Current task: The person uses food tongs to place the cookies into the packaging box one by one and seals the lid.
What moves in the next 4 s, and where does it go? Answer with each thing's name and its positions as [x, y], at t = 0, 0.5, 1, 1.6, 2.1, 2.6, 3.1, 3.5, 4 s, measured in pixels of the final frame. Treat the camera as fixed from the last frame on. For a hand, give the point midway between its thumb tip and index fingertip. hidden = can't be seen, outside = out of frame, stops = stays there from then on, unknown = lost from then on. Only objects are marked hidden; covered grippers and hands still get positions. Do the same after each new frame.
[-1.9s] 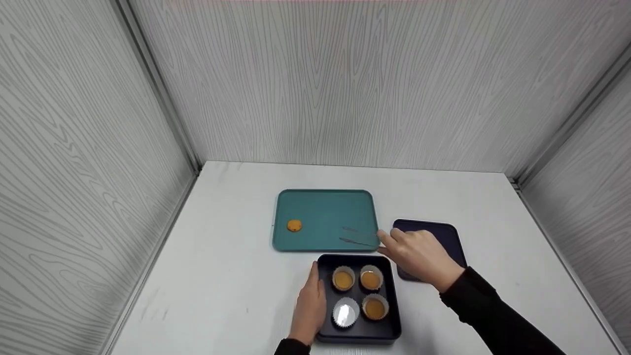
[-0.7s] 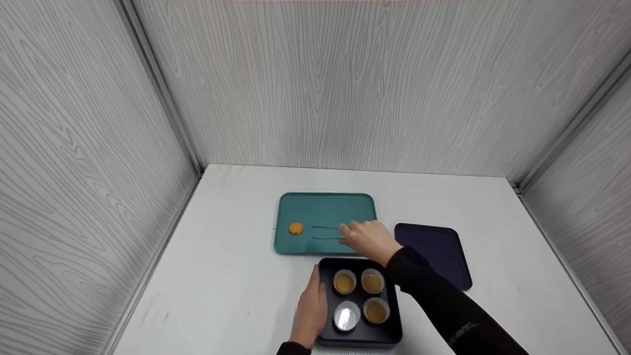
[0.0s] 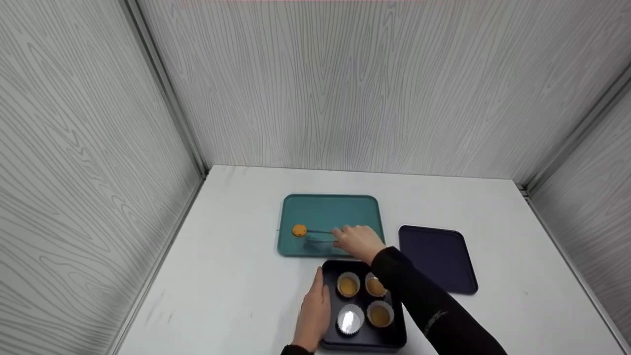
round golden cookie: [299, 231] [299, 230] [301, 226] [301, 226] [301, 225] [308, 230] [313, 232] [313, 231] [318, 229]
teal plastic tray: [330, 226] [330, 226] [330, 226] [330, 226] [330, 226] [339, 229] [344, 231] stops

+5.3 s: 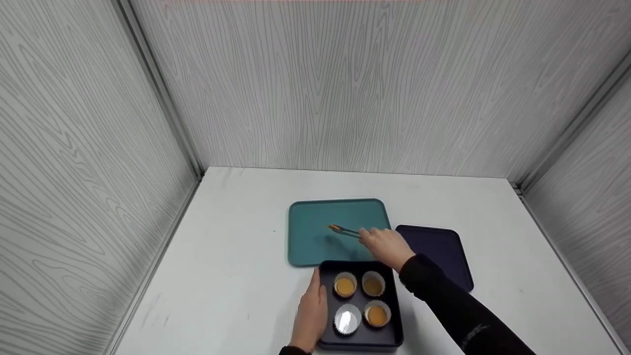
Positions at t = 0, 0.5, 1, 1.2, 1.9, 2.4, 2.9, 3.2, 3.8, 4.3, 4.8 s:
metal food tongs: [353, 234] [358, 239] [364, 250] [365, 254] [371, 286] [374, 306] [373, 314] stops
round golden cookie: [335, 228] [339, 234] [342, 243] [343, 248] [346, 280] [347, 303] [348, 313] stops
right hand: [357, 235] [362, 240] [368, 250] [371, 254] [377, 284] [382, 306] stops

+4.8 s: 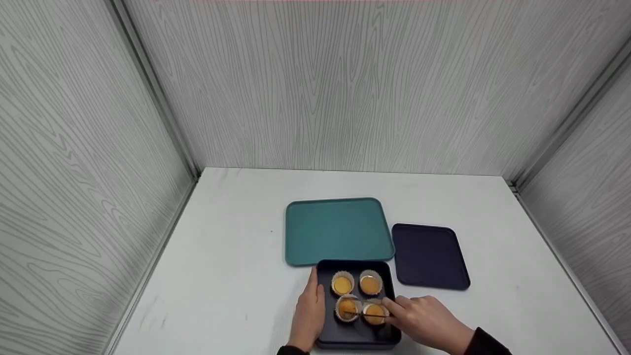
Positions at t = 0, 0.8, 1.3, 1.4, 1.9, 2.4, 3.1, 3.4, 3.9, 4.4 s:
metal food tongs: [375, 312] [398, 280] [418, 262] [421, 260] [440, 250] [459, 249] [482, 265] stops
right hand: [379, 308] [404, 283] [423, 267] [426, 266] [442, 257] [459, 255] [481, 273] [481, 275] [480, 278] [478, 280]

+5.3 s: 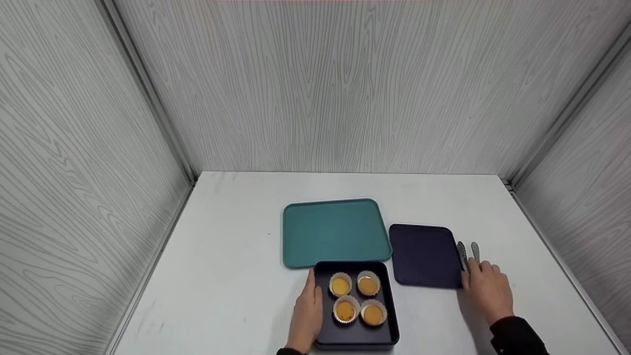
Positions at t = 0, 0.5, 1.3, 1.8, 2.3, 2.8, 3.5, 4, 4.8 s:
dark navy square box lid: [427, 255] [427, 255] [429, 256] [433, 247] [438, 244] [421, 242] [393, 248] [368, 258] [365, 254]
left hand: [312, 271] [312, 271] [312, 272] [312, 271] [313, 270] [313, 269] [309, 259] [330, 249] [330, 250]
right hand: [463, 262] [427, 275] [431, 280] [439, 259] [447, 245] [440, 242] [416, 243] [396, 250] [387, 238]

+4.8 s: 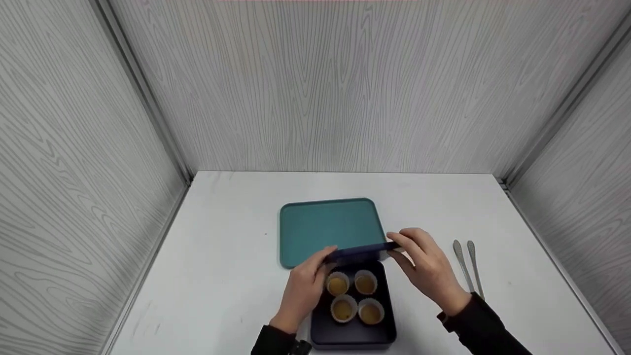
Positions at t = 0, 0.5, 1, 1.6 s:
dark navy square box lid: [363, 253] [361, 245] [355, 237] [348, 252]
left hand: [328, 250] [324, 247] [314, 239] [307, 228]
right hand: [385, 237] [396, 223] [385, 232] [378, 235]

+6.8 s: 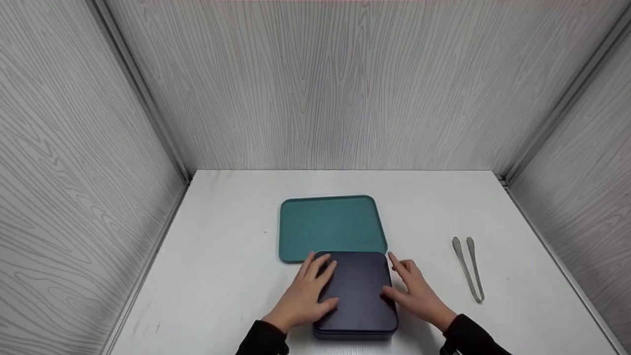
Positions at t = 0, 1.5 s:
left hand: [334, 274] [348, 308]
right hand: [379, 265] [359, 308]

